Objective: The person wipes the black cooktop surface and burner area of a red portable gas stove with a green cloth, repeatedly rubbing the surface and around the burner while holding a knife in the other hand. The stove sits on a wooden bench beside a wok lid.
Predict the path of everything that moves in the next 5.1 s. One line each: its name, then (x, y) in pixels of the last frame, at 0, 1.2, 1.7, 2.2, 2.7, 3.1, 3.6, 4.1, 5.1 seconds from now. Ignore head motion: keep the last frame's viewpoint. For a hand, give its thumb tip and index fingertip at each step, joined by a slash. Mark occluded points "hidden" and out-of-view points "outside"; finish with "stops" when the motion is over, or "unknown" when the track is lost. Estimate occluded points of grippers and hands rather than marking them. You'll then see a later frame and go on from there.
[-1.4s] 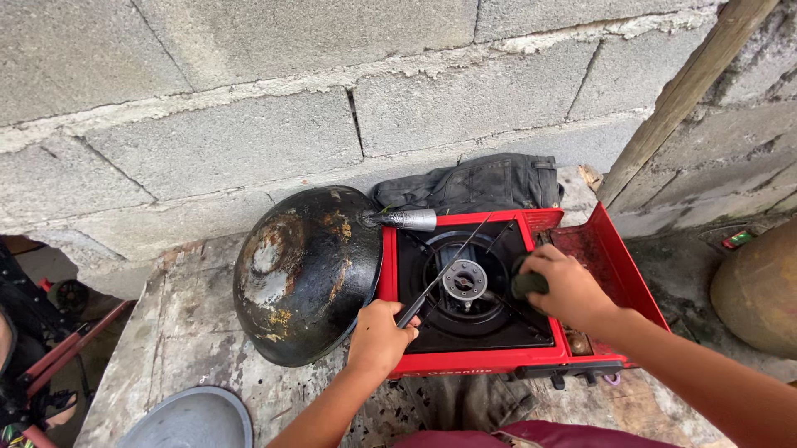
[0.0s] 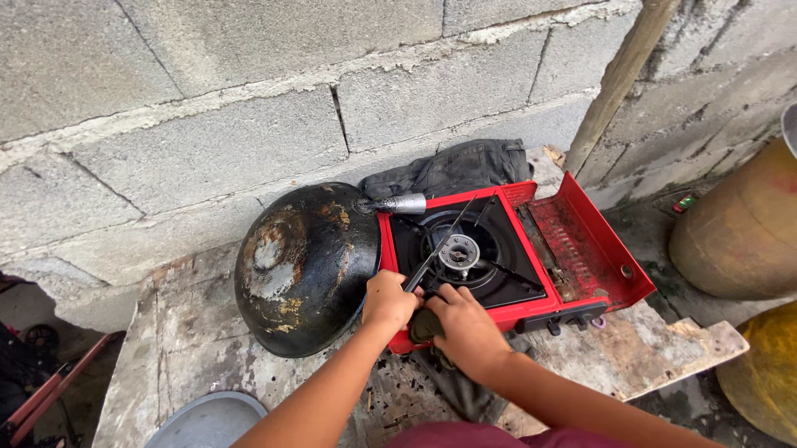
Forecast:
dark green cloth: (427, 327) (455, 331) (434, 336) (469, 333) (501, 330) (444, 335) (435, 337) (453, 336) (506, 329)
right hand: (442, 343)/(428, 310) (470, 342)/(451, 298) (455, 341)/(435, 309) (485, 344)/(467, 302) (516, 334)/(496, 284) (464, 348)/(441, 307) (461, 345)/(444, 305) (478, 346)/(457, 303) (523, 336)/(497, 291)

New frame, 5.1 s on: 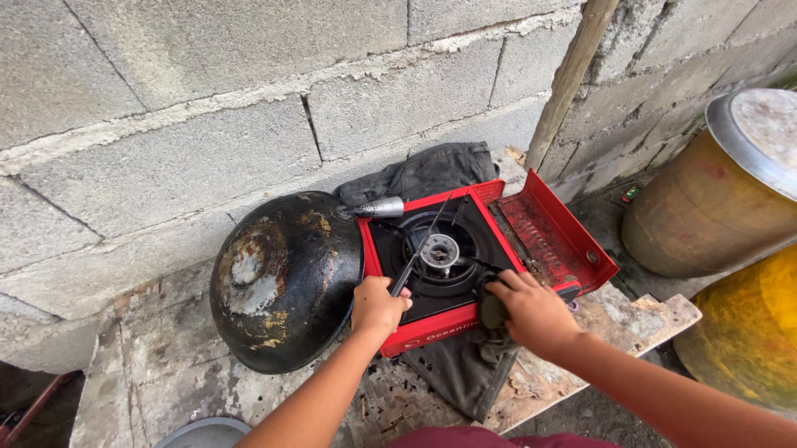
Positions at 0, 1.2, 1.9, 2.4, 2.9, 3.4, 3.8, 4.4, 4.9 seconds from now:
dark green cloth: (493, 319) (480, 323) (469, 325) (476, 323) (484, 324) (477, 323) (446, 328) (459, 329) (462, 331)
right hand: (509, 323)/(481, 283) (492, 324)/(476, 280) (480, 318)/(472, 284) (487, 317)/(478, 285) (495, 305)/(486, 284) (479, 310)/(471, 282) (457, 328)/(435, 300) (469, 318)/(451, 287) (473, 319)/(454, 290)

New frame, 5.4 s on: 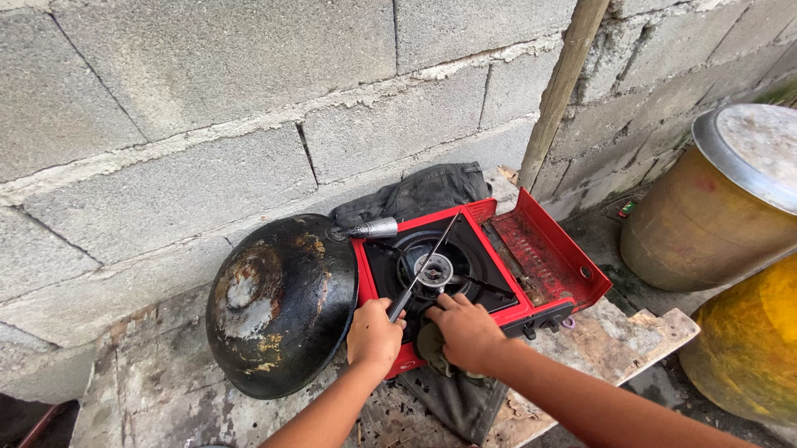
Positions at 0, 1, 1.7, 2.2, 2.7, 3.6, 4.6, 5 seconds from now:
dark green cloth: (435, 348) (440, 346) (426, 354) (419, 346) (437, 334) (470, 344) (458, 353) (459, 356)
right hand: (454, 346)/(431, 313) (461, 353)/(440, 312) (448, 362)/(416, 328) (429, 362)/(430, 317) (436, 348)/(447, 314) (476, 341)/(462, 316) (460, 340)/(457, 309) (468, 348)/(456, 315)

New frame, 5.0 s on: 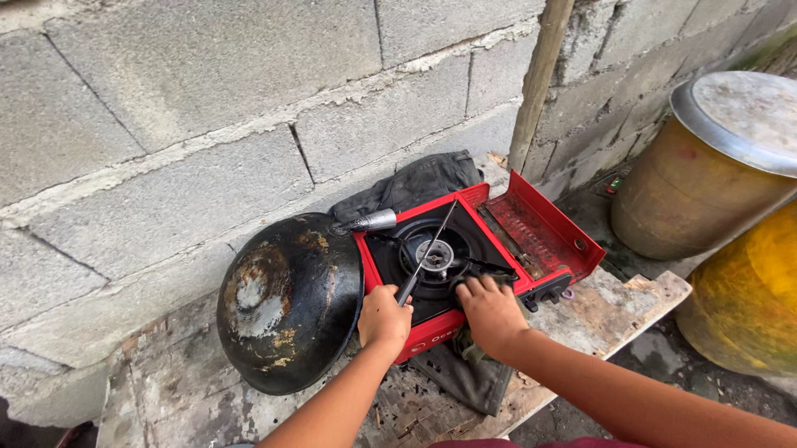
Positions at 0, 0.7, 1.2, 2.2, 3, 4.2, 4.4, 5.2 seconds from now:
dark green cloth: (471, 331) (467, 329) (433, 347) (385, 296) (385, 296) (459, 319) (449, 303) (484, 298)
black-handled kitchen knife: (425, 256) (425, 256) (397, 265) (311, 270) (318, 265) (369, 265) (383, 260) (391, 258)
left hand: (409, 306)/(406, 303) (409, 305)/(407, 300) (401, 302)/(389, 299) (314, 323)/(311, 316) (319, 323)/(319, 318) (366, 327)/(367, 321) (383, 318)/(382, 314) (378, 322)/(370, 312)
right hand: (478, 323)/(464, 293) (477, 327)/(450, 300) (441, 357)/(423, 327) (387, 286)/(380, 247) (394, 281)/(380, 265) (496, 321)/(461, 290) (468, 331)/(452, 302) (482, 300)/(478, 259)

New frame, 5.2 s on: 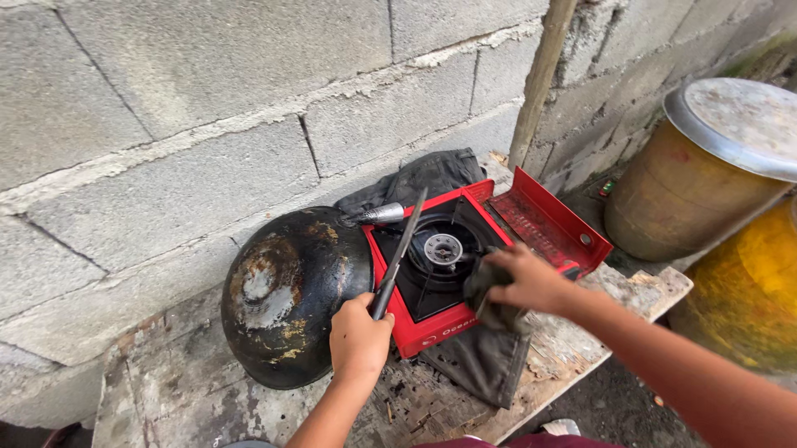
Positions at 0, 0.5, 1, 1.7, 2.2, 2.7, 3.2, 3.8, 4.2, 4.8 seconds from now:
dark green cloth: (492, 295) (494, 309) (494, 317) (493, 317) (537, 311) (507, 347) (465, 366) stops
black-handled kitchen knife: (400, 255) (400, 256) (419, 260) (415, 270) (430, 273) (434, 274) (398, 254) (372, 259) (355, 267) (366, 249)
left hand: (388, 318)/(379, 309) (375, 318)/(366, 291) (397, 321)/(386, 296) (396, 331)/(380, 303) (409, 332)/(395, 306) (413, 335)/(399, 309) (407, 312)/(396, 301) (303, 325)/(303, 311) (295, 319)/(289, 307) (305, 305)/(297, 303)
right hand: (489, 296)/(484, 257) (495, 305)/(487, 290) (497, 306)/(483, 294) (506, 296)/(487, 286) (556, 293)/(535, 274) (519, 328)/(493, 311) (408, 297)/(402, 316) (400, 274)/(410, 302) (391, 286)/(415, 309) (398, 273)/(423, 280)

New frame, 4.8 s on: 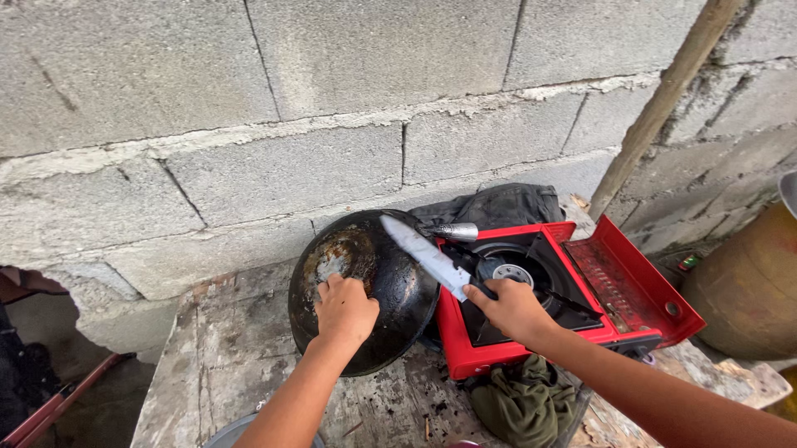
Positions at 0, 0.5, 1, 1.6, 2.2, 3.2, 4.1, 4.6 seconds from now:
black-handled kitchen knife: (436, 263) (432, 261) (431, 265) (426, 259) (421, 260) (429, 247) (406, 276) (414, 275)
left hand: (368, 303)/(359, 298) (363, 307)/(360, 285) (364, 311)/(359, 286) (362, 313)/(358, 286) (361, 313)/(358, 283) (337, 316)/(322, 300) stops
right hand: (465, 294)/(486, 307) (472, 285)/(488, 294) (473, 288)/(492, 297) (465, 286)/(480, 287) (463, 284)/(478, 288) (452, 261)/(461, 256) (444, 281)/(451, 274) (452, 282)/(459, 276)

